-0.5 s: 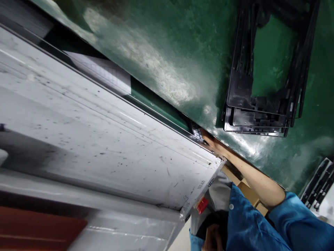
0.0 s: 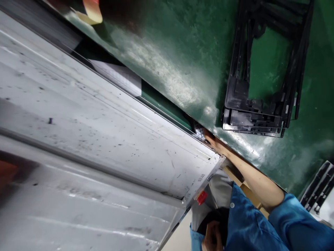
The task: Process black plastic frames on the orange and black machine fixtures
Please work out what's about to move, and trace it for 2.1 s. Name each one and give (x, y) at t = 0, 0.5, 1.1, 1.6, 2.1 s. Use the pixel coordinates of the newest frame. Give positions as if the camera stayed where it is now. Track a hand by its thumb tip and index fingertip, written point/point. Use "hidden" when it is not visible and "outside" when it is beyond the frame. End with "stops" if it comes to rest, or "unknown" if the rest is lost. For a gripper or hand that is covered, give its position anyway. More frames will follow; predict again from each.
left hand: (219, 225)/(220, 225) (214, 229)/(218, 226) outside unknown

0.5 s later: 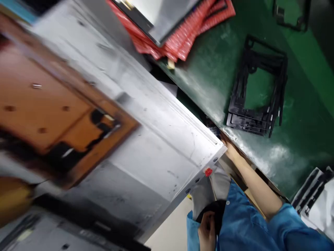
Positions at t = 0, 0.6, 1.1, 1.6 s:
left hand: (212, 215)/(215, 216) (223, 231)/(229, 222) outside (184, 163)/(183, 146)
right hand: (219, 143)/(215, 138) (235, 172)/(232, 178) (237, 167)/(234, 172) (243, 169)/(234, 175)

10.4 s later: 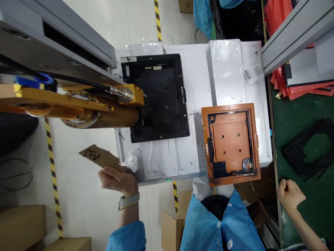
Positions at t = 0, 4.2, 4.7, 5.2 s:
black hinged fixture lid: (155, 98) (165, 149) (156, 155) (91, 181)
black plastic frame: (156, 98) (156, 98) (156, 98) (168, 149)
brown cardboard scrap: (101, 158) (123, 157) stops
left hand: (105, 168)/(115, 172) (173, 149)/(168, 157) (173, 153)/(165, 174) (25, 201)/outside
right hand: (282, 181)/(285, 190) (282, 179)/(285, 189) (224, 201)/(225, 214) (169, 191)/(164, 180)

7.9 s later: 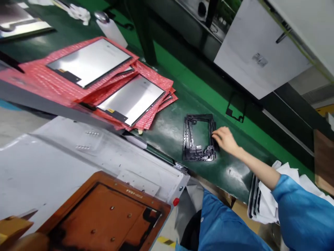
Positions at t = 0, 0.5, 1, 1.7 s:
black plastic frame: (199, 137) (198, 137) outside outside
right hand: (213, 137)/(213, 135) (195, 166)/(193, 162) outside outside

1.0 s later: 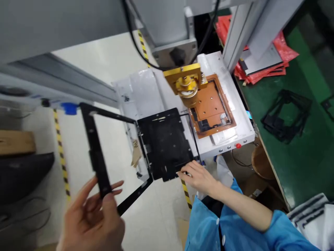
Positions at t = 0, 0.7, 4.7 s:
black hinged fixture lid: (116, 157) (124, 149) (171, 143)
black plastic frame: (176, 146) (166, 143) hidden
left hand: (112, 190)/(91, 179) (132, 195)/(115, 181) (305, 162)/(294, 170)
right hand: (184, 174)/(180, 175) (175, 170)/(167, 165) (319, 219)/outside

